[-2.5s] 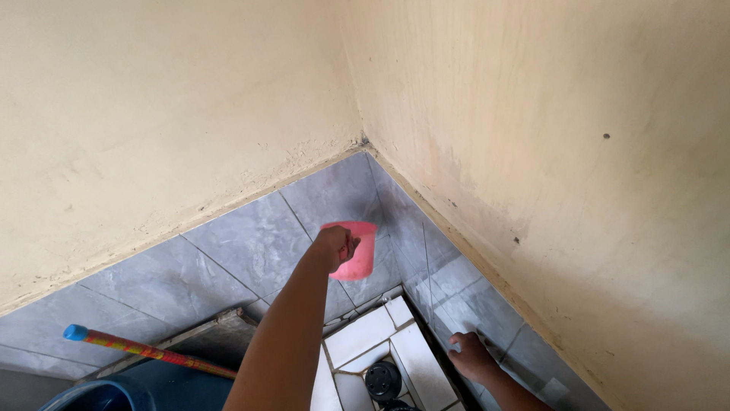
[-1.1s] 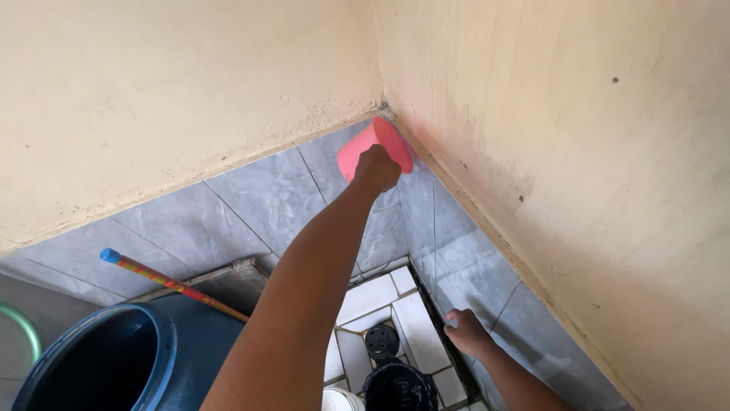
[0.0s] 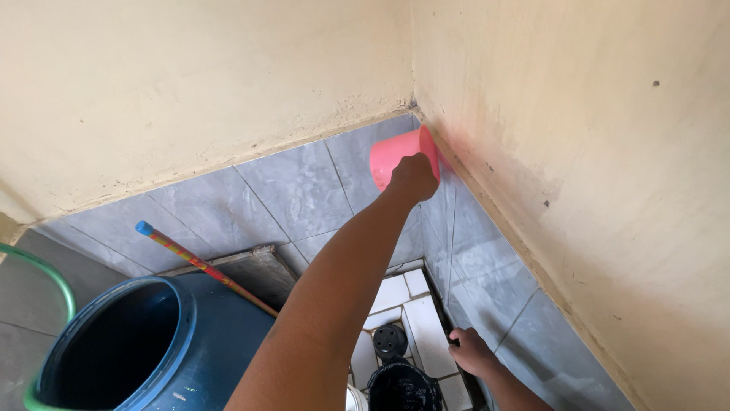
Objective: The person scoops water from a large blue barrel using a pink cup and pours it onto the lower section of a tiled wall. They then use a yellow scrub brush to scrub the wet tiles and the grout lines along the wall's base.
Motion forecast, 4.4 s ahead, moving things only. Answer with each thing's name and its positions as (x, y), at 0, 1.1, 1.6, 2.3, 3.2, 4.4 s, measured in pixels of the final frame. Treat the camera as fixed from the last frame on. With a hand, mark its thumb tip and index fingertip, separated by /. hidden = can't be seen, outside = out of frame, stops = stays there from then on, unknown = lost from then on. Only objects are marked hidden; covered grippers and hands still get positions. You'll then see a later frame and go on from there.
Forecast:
pink plastic cup with handle: (403, 158) (375, 204) (372, 195) (382, 214) (351, 231) (287, 209)
left hand: (429, 175)/(423, 172) (390, 225)/(384, 223) (388, 216)/(381, 215) (387, 226)/(389, 238) (353, 250)/(356, 263) (106, 329)/(118, 324)
right hand: (451, 346)/(453, 338) (449, 266)/(458, 248) (440, 246)/(450, 228) (446, 270)/(446, 269) (354, 243)/(351, 249) (273, 223)/(274, 221)

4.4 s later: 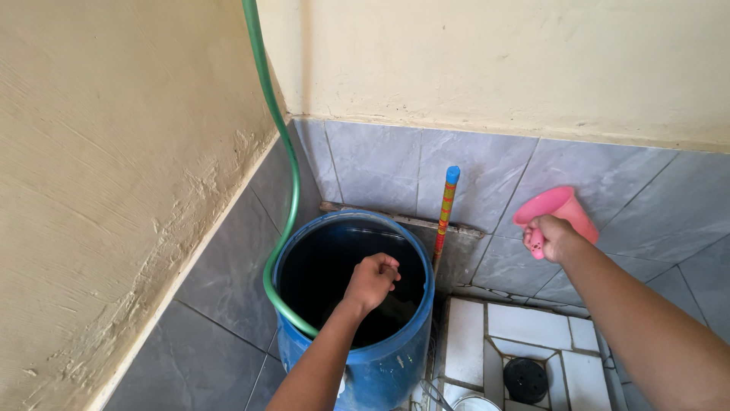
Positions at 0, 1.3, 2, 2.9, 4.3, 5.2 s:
pink plastic cup with handle: (557, 216) (375, 263) (360, 314) (337, 209) (319, 173) (310, 162)
left hand: (392, 270)/(398, 268) (319, 297)/(322, 289) (311, 322)/(316, 314) (316, 325)/(320, 319) stops
right hand: (529, 223)/(527, 220) (397, 319)/(397, 307) (367, 345)/(364, 333) (346, 218)/(347, 222) (315, 195)/(313, 201) (311, 190)/(317, 195)

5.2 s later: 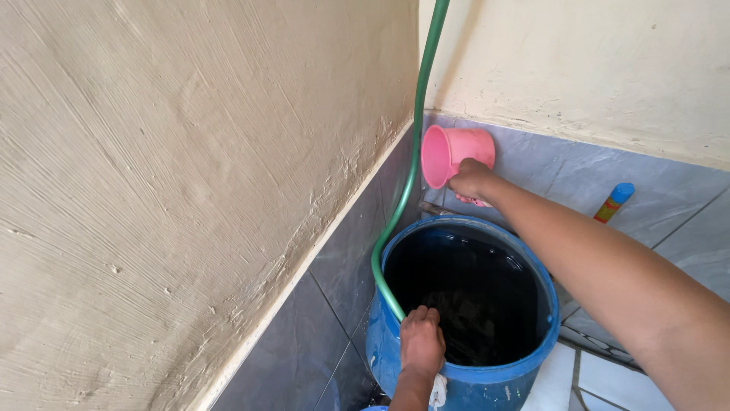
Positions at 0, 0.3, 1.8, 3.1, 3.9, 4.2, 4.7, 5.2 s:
pink plastic cup with handle: (456, 156) (454, 178) (439, 318) (439, 318) hidden hidden hidden hidden
left hand: (434, 328)/(437, 323) (436, 330)/(438, 325) outside outside outside outside outside outside
right hand: (453, 185)/(459, 191) (470, 205)/(470, 209) outside/(558, 404) outside outside outside outside outside

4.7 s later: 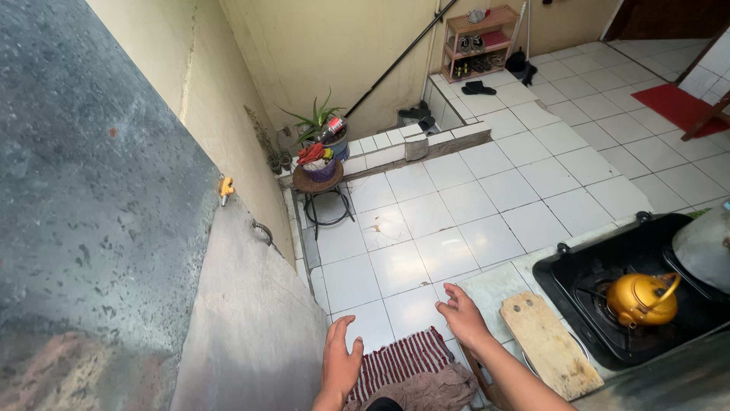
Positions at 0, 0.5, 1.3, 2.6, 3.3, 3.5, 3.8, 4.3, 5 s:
yellow scrub brush: (327, 153) (327, 153) (327, 153) (327, 153) (302, 116) (299, 112) (302, 113) (291, 108) (288, 166)
left hand: (357, 338)/(352, 317) (354, 275)/(350, 257) (348, 148)/(338, 137) (306, 112)/(296, 106) (301, 107)/(292, 101) (300, 108)/(289, 103) (300, 112)/(289, 107) (293, 111)/(277, 107) (290, 167)/(283, 182)
right hand: (439, 305)/(446, 286) (420, 245)/(427, 230) (394, 131)/(397, 124) (314, 115)/(311, 112) (301, 118)/(298, 110) (302, 115)/(296, 108) (304, 114)/(300, 110) (295, 106)/(290, 111) (290, 157)/(281, 169)

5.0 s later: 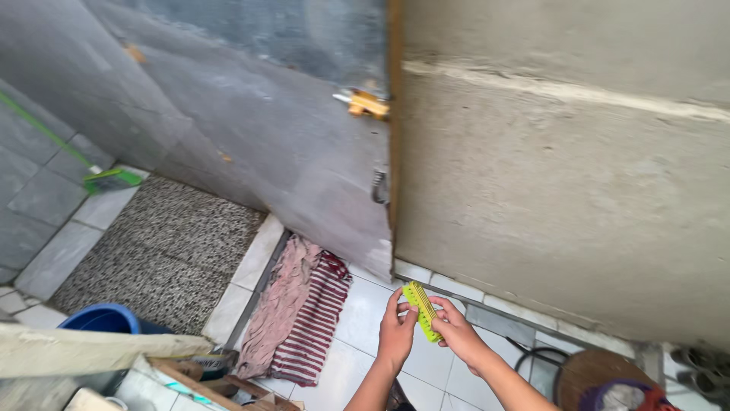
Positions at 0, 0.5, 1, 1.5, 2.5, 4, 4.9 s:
yellow scrub brush: (422, 312) (248, 257) (185, 260) (128, 246) outside outside outside
left hand: (415, 309)/(402, 289) (190, 249)/(170, 241) (92, 239)/(75, 237) (2, 220)/outside outside outside outside
right hand: (434, 323)/(428, 302) (188, 242)/(194, 236) (95, 226)/(96, 230) outside/(3, 207) outside outside outside

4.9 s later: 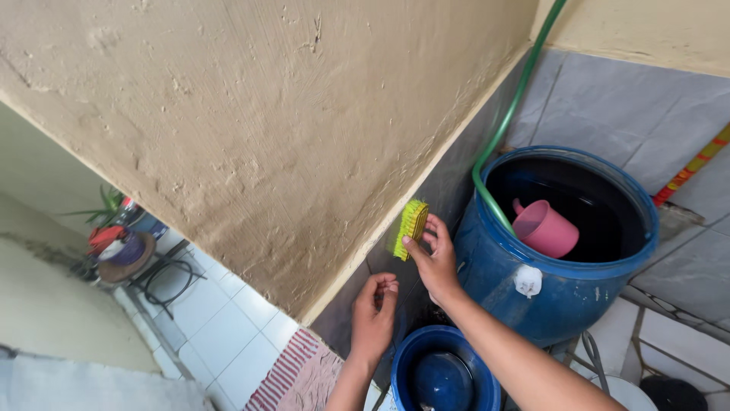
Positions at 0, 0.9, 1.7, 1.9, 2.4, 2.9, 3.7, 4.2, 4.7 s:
yellow scrub brush: (411, 229) (400, 245) (377, 287) (378, 277) (353, 300) (361, 287) (396, 255) (407, 249) (419, 242)
left hand: (394, 285)/(394, 278) (366, 311)/(360, 301) (357, 318)/(353, 315) (353, 327)/(347, 322) (343, 336)/(337, 329) (355, 334)/(347, 325) (399, 290)/(406, 266) (405, 274)/(410, 252) (417, 259)/(422, 243)
right hand: (405, 242)/(421, 217) (392, 261)/(410, 236) (372, 305)/(386, 273) (369, 300)/(385, 268) (352, 317)/(368, 282) (353, 306)/(374, 270) (386, 266)/(409, 245) (401, 253)/(410, 239) (413, 247)/(414, 235)

